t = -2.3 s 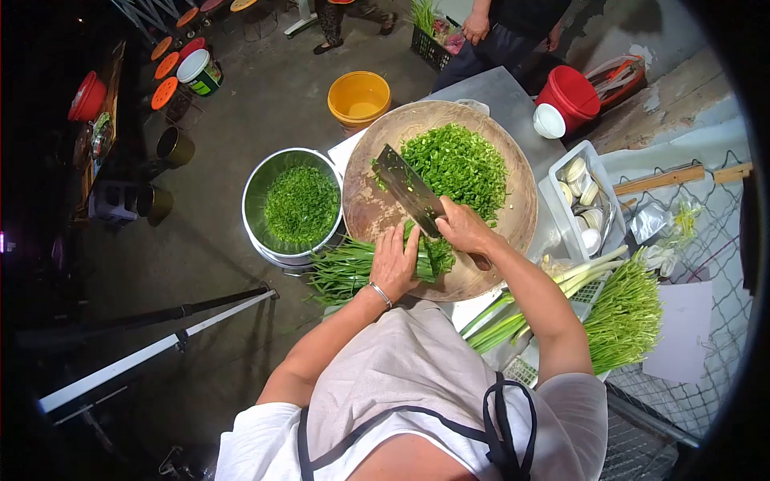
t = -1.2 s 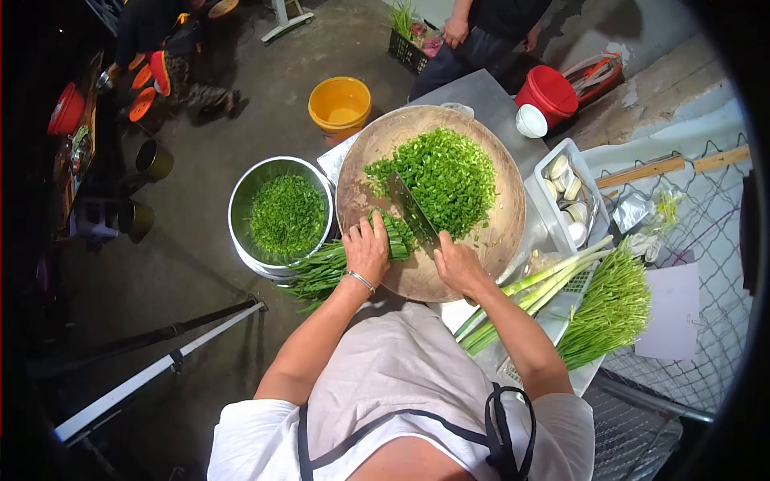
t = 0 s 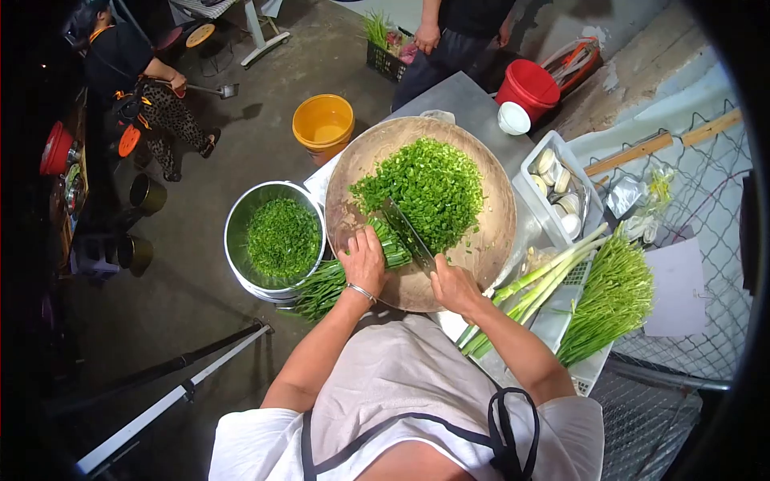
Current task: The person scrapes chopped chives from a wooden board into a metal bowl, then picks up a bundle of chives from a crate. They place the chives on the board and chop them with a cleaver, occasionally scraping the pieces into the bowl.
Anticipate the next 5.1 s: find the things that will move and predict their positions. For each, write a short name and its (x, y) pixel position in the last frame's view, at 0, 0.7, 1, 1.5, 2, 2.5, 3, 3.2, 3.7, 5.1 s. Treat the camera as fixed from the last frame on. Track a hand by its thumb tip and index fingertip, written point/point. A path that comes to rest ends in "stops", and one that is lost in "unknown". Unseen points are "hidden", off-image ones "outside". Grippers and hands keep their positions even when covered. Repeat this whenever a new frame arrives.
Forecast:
steel cleaver with wooden handle: (408, 234) (405, 228) (414, 246) (395, 225) (416, 220) (401, 218) (416, 236) (408, 229) (409, 232) (392, 232)
left hand: (384, 274)/(368, 226) (385, 274)/(366, 226) (381, 269)/(366, 227) (383, 271)/(368, 226) (389, 262)/(372, 218) (382, 247)/(375, 220) (390, 267)/(370, 225) (388, 261)/(371, 225) (388, 269)/(370, 228) (384, 274)/(368, 238)
right hand: (433, 275)/(440, 267) (430, 270)/(438, 261) (447, 288)/(456, 276) (422, 263)/(429, 251) (452, 263)/(459, 249) (427, 257)/(434, 248) (449, 272)/(457, 260) (433, 266)/(441, 256) (445, 270)/(453, 258) (425, 263)/(432, 254)

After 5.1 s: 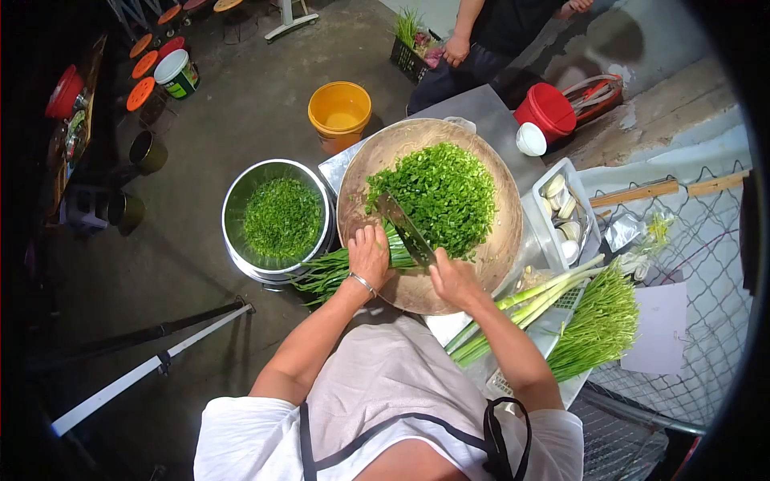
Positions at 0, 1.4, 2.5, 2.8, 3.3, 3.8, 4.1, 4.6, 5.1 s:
steel cleaver with wooden handle: (405, 230) (427, 227) (421, 244) (412, 235) (415, 249) (413, 235) (426, 232) (422, 237) (418, 228)
bundle of long green chives: (356, 261) (367, 256) (360, 262) (359, 264) (357, 265) (365, 258) (370, 256) stops
left hand: (388, 270)/(379, 232) (399, 263)/(384, 223) (394, 266)/(385, 227) (393, 268)/(384, 227) (387, 269)/(379, 231) (396, 257)/(386, 221) (404, 263)/(384, 220) (389, 249)/(391, 235) (382, 247)/(384, 236)
right hand: (433, 266)/(441, 258) (453, 269)/(461, 259) (446, 281)/(454, 270) (428, 275)/(436, 267) (439, 289)/(447, 278) (440, 269)/(448, 262) (453, 272)/(461, 262) (447, 274)/(456, 264) (441, 268)/(449, 259)

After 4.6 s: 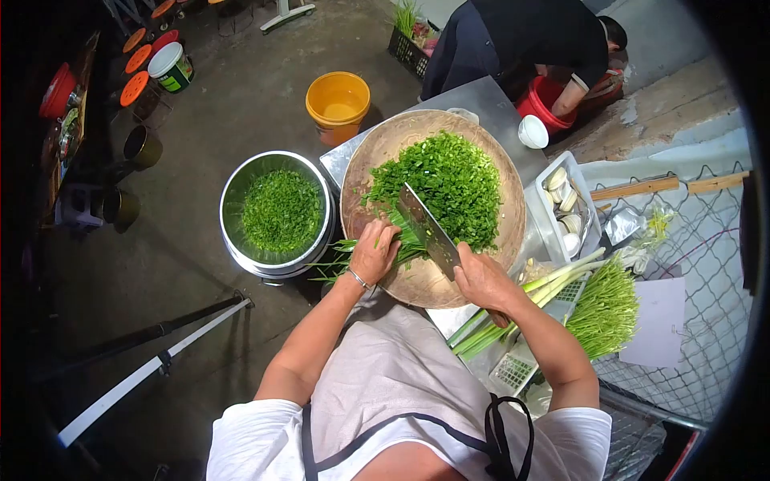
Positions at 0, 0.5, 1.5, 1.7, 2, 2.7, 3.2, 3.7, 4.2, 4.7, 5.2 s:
steel cleaver with wooden handle: (430, 231) (425, 221) (421, 221) (431, 226) (420, 232) (412, 233) (411, 239) (404, 242) (420, 233) (417, 242) (415, 242)
left hand: (395, 243)/(397, 228) (389, 241)/(391, 230) (398, 252)/(403, 238) (399, 259)/(394, 245) (395, 253)/(395, 246) (391, 253)/(393, 247) (390, 257)/(391, 252) (391, 260)/(390, 254) (404, 256)/(406, 247) (389, 264)/(393, 258) (389, 259)/(392, 254)
right hand: (455, 268)/(464, 258) (448, 262)/(456, 253) (447, 257)/(456, 248) (460, 267)/(469, 256) (445, 271)/(453, 261) (438, 271)/(446, 262) (438, 280)/(445, 270) (432, 282)/(440, 272) (445, 268)/(453, 260) (439, 280)/(447, 271) (443, 275)/(451, 266)

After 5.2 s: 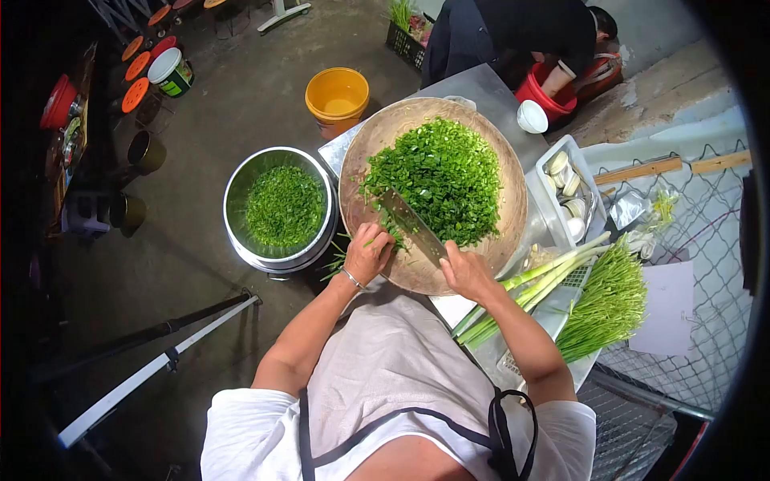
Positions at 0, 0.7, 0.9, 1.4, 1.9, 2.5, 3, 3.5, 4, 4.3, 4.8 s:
steel cleaver with wooden handle: (414, 227) (417, 228) (409, 237) (428, 224) (412, 237) (420, 232) (414, 238) (425, 231) (416, 234) (407, 241) (403, 240)
bundle of long green chives: (373, 240) (373, 241) (371, 245) (384, 233) (381, 235) (386, 233) (384, 237) (391, 225) (382, 234) (374, 238) (369, 243)
left hand: (388, 245)/(391, 240) (386, 251)/(386, 241) (390, 261)/(387, 246) (385, 244)/(381, 236) (385, 252)/(384, 242) (387, 244)/(381, 242) (381, 249)/(375, 245) (390, 234)/(387, 228) (376, 242)/(373, 234) (365, 247)/(367, 236) (364, 249)/(360, 240)
right hand: (442, 260)/(450, 251) (446, 265)/(454, 256) (439, 273)/(445, 263) (457, 264)/(465, 253) (439, 272)/(446, 263) (449, 271)/(456, 262) (445, 274)/(450, 262) (455, 266)/(463, 257) (447, 273)/(453, 261) (441, 277)/(448, 264) (436, 272)/(442, 261)

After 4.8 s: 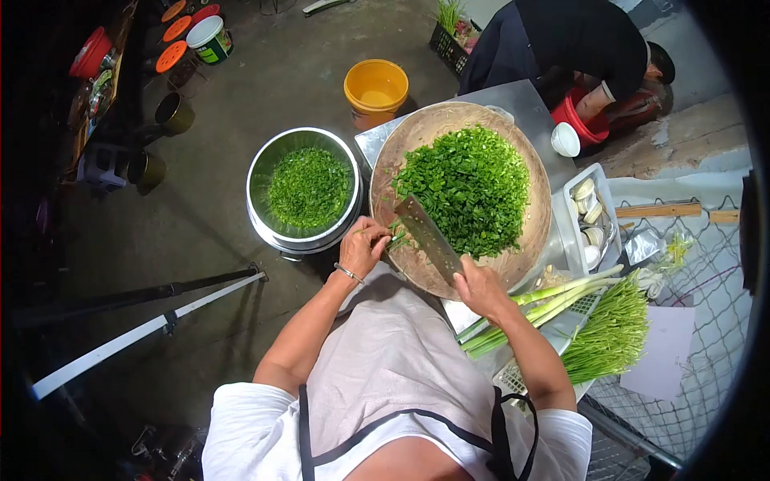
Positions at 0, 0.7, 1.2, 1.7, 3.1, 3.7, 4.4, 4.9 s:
steel cleaver with wooden handle: (428, 239) (428, 240) (425, 238) (446, 224) (468, 250) (468, 248) (478, 249) (353, 202)
pile of chopped chives: (466, 189) (466, 189) (466, 189) (466, 189) (481, 184) (484, 191) (482, 198) (346, 181)
left hand: (389, 242)/(386, 233) (375, 230)/(375, 223) (290, 282)/(281, 278) (304, 253)/(300, 243) (484, 249)/(470, 186) (472, 239)/(470, 209) (489, 249)/(481, 216) (345, 197)/(326, 167)
right hand: (456, 276)/(464, 266) (456, 274)/(462, 265) (455, 276)/(463, 266) (465, 265)/(471, 254) (455, 273)/(454, 276) (453, 275)/(454, 277) (464, 282)/(466, 278) (343, 240)/(350, 238)

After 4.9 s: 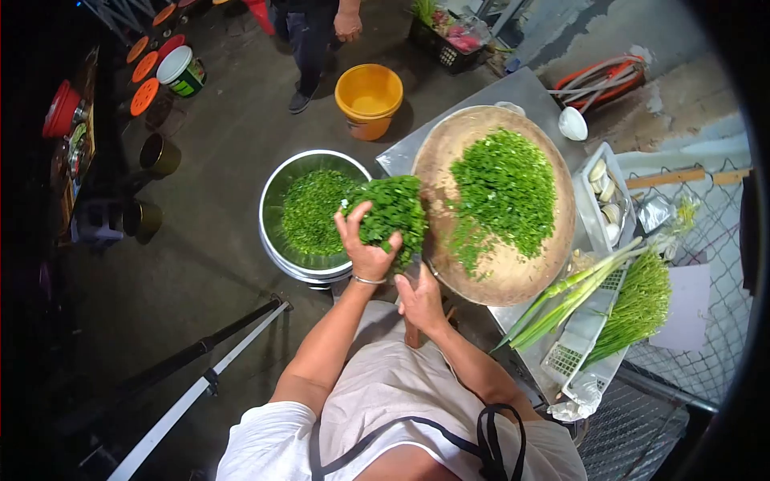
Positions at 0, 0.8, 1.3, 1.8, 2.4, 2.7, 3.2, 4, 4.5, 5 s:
steel cleaver with wooden handle: (399, 234) (543, 248) (554, 278) (515, 253) (512, 250) (520, 255) (483, 237) (451, 200) (578, 251) (553, 226)
pile of chopped chives: (390, 214) (513, 187) (527, 196) (529, 189) (527, 189) (528, 191) (496, 199) (520, 181) (539, 188) (542, 182)
left hand: (395, 233)/(370, 205) (459, 191)/(462, 182) (501, 183)/(492, 146) (532, 241)/(527, 191) (525, 237)/(529, 209) (532, 242)/(537, 214) (491, 233)/(489, 204) (343, 180)/(349, 174) (513, 179)/(512, 155) (529, 202)/(525, 159)
right hand: (398, 277)/(403, 271) (530, 285)/(524, 291) (547, 305)/(542, 310) (509, 274)/(503, 276) (505, 271)/(501, 273) (510, 276)/(506, 279) (471, 272)/(468, 272) (438, 264)/(442, 261) (571, 275)/(566, 283) (551, 253)/(547, 257)

